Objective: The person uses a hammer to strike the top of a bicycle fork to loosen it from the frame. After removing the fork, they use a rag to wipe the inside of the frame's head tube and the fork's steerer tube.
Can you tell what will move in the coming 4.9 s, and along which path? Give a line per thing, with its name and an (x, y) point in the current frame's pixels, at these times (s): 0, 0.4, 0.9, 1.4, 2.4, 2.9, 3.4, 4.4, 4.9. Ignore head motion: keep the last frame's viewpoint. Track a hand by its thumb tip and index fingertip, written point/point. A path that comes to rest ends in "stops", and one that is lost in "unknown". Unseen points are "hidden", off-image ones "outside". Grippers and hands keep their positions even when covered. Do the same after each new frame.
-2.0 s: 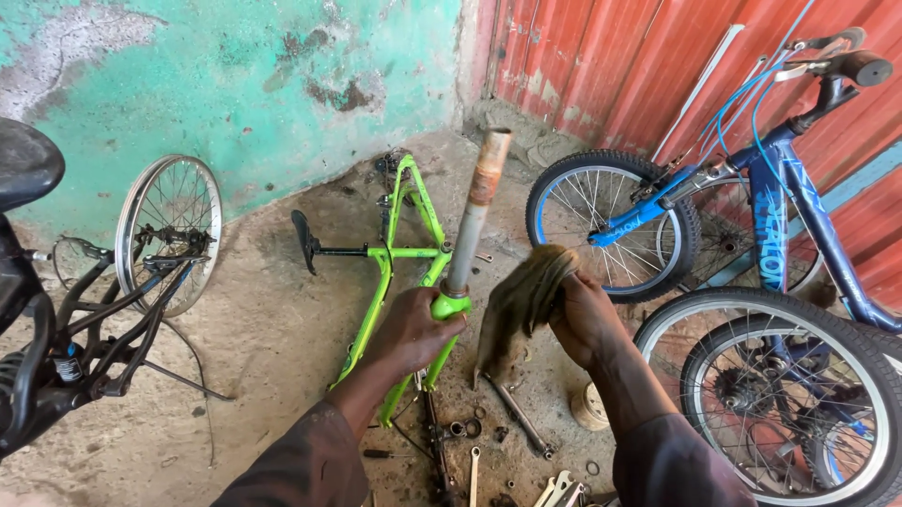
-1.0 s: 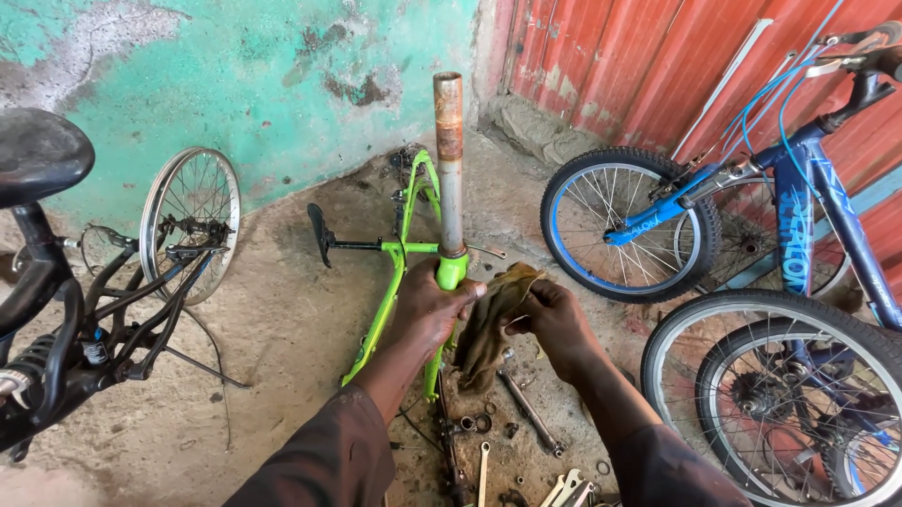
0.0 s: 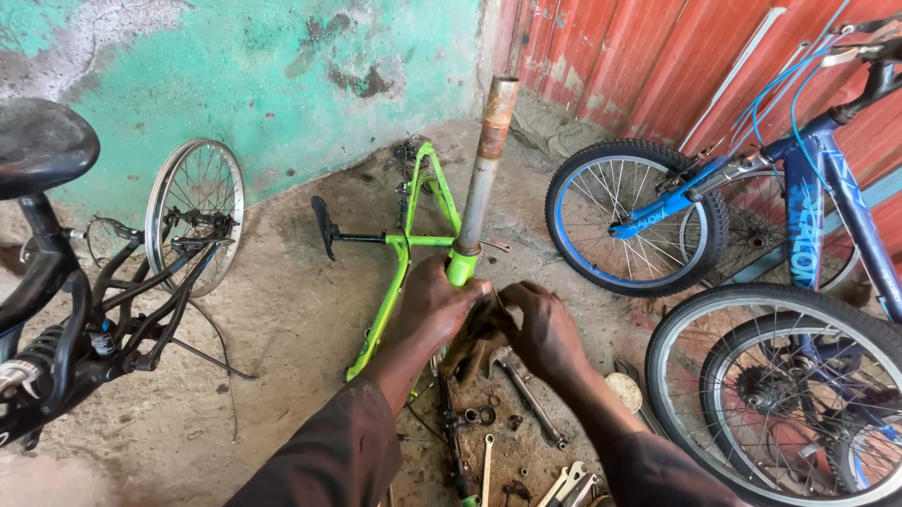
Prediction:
green bicycle fork with rusty steerer tube: (461, 265) (450, 264) (449, 264) (447, 262) (473, 281) (468, 275) (457, 262) (480, 266) (478, 267)
dirty brown rag: (479, 338) (490, 325) (498, 361) (486, 346) (517, 326) (516, 329) (501, 328) (490, 342) (502, 342)
left hand: (491, 286)/(468, 279) (476, 288)/(455, 278) (476, 282)/(454, 270) (477, 282)/(454, 270) (482, 297)/(471, 295) (491, 289)/(472, 294) (488, 281)/(466, 278) (489, 282)/(490, 280) (488, 278)/(491, 278)
right hand: (488, 321)/(497, 313) (533, 288)/(526, 312) (518, 330)/(502, 337) (521, 337)/(505, 321) (551, 258)/(512, 296) (544, 261)/(518, 277) (510, 299)/(500, 286) (500, 303)/(487, 307) (520, 289)/(500, 296)

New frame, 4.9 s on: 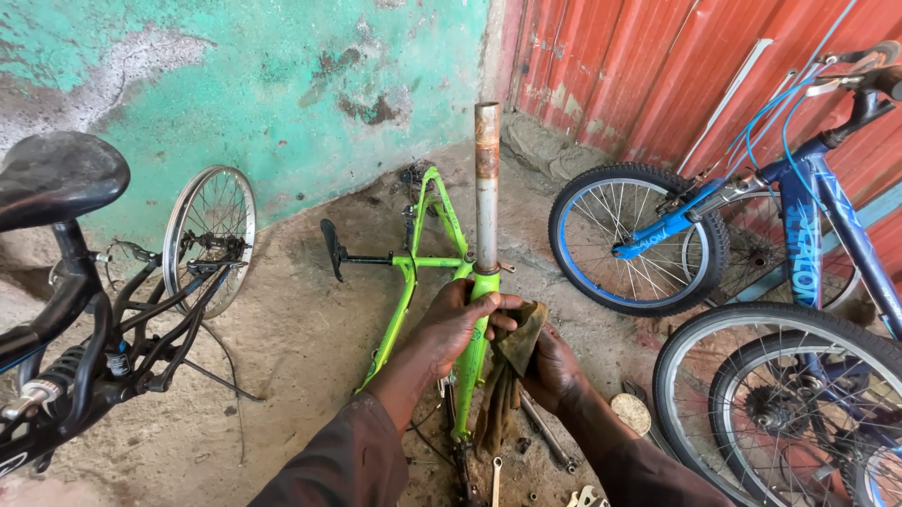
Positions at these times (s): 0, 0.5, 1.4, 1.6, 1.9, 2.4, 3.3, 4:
green bicycle fork with rusty steerer tube: (485, 284) (480, 296) (502, 303) (504, 310) (485, 313) (499, 326) (490, 338) (486, 318)
dirty brown rag: (509, 358) (508, 346) (526, 357) (529, 353) (542, 352) (530, 372) (520, 385) (520, 333)
left hand: (495, 295)/(497, 295) (477, 285)/(481, 296) (509, 330)/(491, 312) (505, 323)/(497, 323) (505, 329)/(478, 326) (531, 349)/(506, 317) (513, 359)/(499, 345) (502, 344)/(485, 341)
right hand: (525, 306)/(506, 313) (513, 290)/(501, 313) (521, 309)/(521, 333) (523, 304)/(522, 328) (529, 303)/(536, 322) (525, 299)/(514, 291) (489, 344)/(478, 317) (490, 320)/(490, 297)

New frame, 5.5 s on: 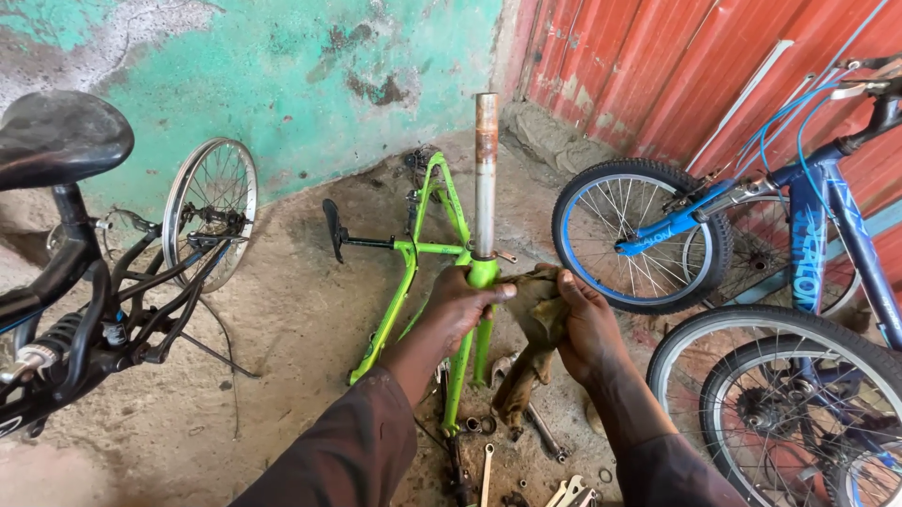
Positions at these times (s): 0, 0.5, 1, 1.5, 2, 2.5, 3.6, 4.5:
green bicycle fork with rusty steerer tube: (482, 272) (472, 266) (460, 254) (475, 272) (469, 265) (472, 281) (507, 271) (497, 278)
dirty brown rag: (534, 328) (515, 334) (502, 335) (507, 324) (521, 339) (514, 381) (538, 321) (518, 337)
left hand: (511, 287)/(493, 287) (491, 280)/(473, 274) (487, 267)/(461, 269) (501, 283)/(479, 279) (495, 281)/(477, 270) (496, 295)/(487, 294) (512, 275)/(523, 278) (500, 281)/(492, 312)
right hand: (568, 274)/(543, 269) (571, 277)/(534, 288) (530, 306)/(530, 309) (556, 278)/(552, 296) (569, 292)/(555, 298) (535, 346)/(517, 330) (554, 288)/(534, 289) (527, 283)/(534, 319)

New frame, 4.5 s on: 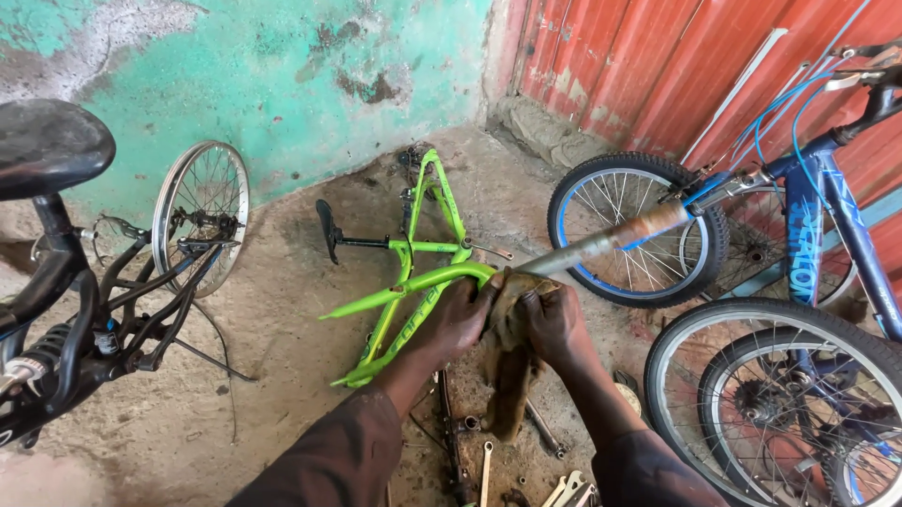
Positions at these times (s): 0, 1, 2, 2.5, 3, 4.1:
green bicycle fork with rusty steerer tube: (489, 277) (490, 302) (501, 274) (500, 269) (478, 259) (511, 301)
dirty brown rag: (512, 338) (533, 312) (535, 329) (520, 339) (555, 310) (604, 304)
left hand: (492, 281)/(485, 312) (484, 272)/(502, 318) (515, 283)/(516, 285) (500, 284)/(482, 284) (489, 274)/(480, 280) (518, 313)/(513, 324)
right hand: (519, 283)/(527, 319) (581, 256)/(553, 263) (549, 273)/(546, 276) (550, 280)/(551, 291) (643, 267)/(588, 265) (679, 246)/(626, 258)

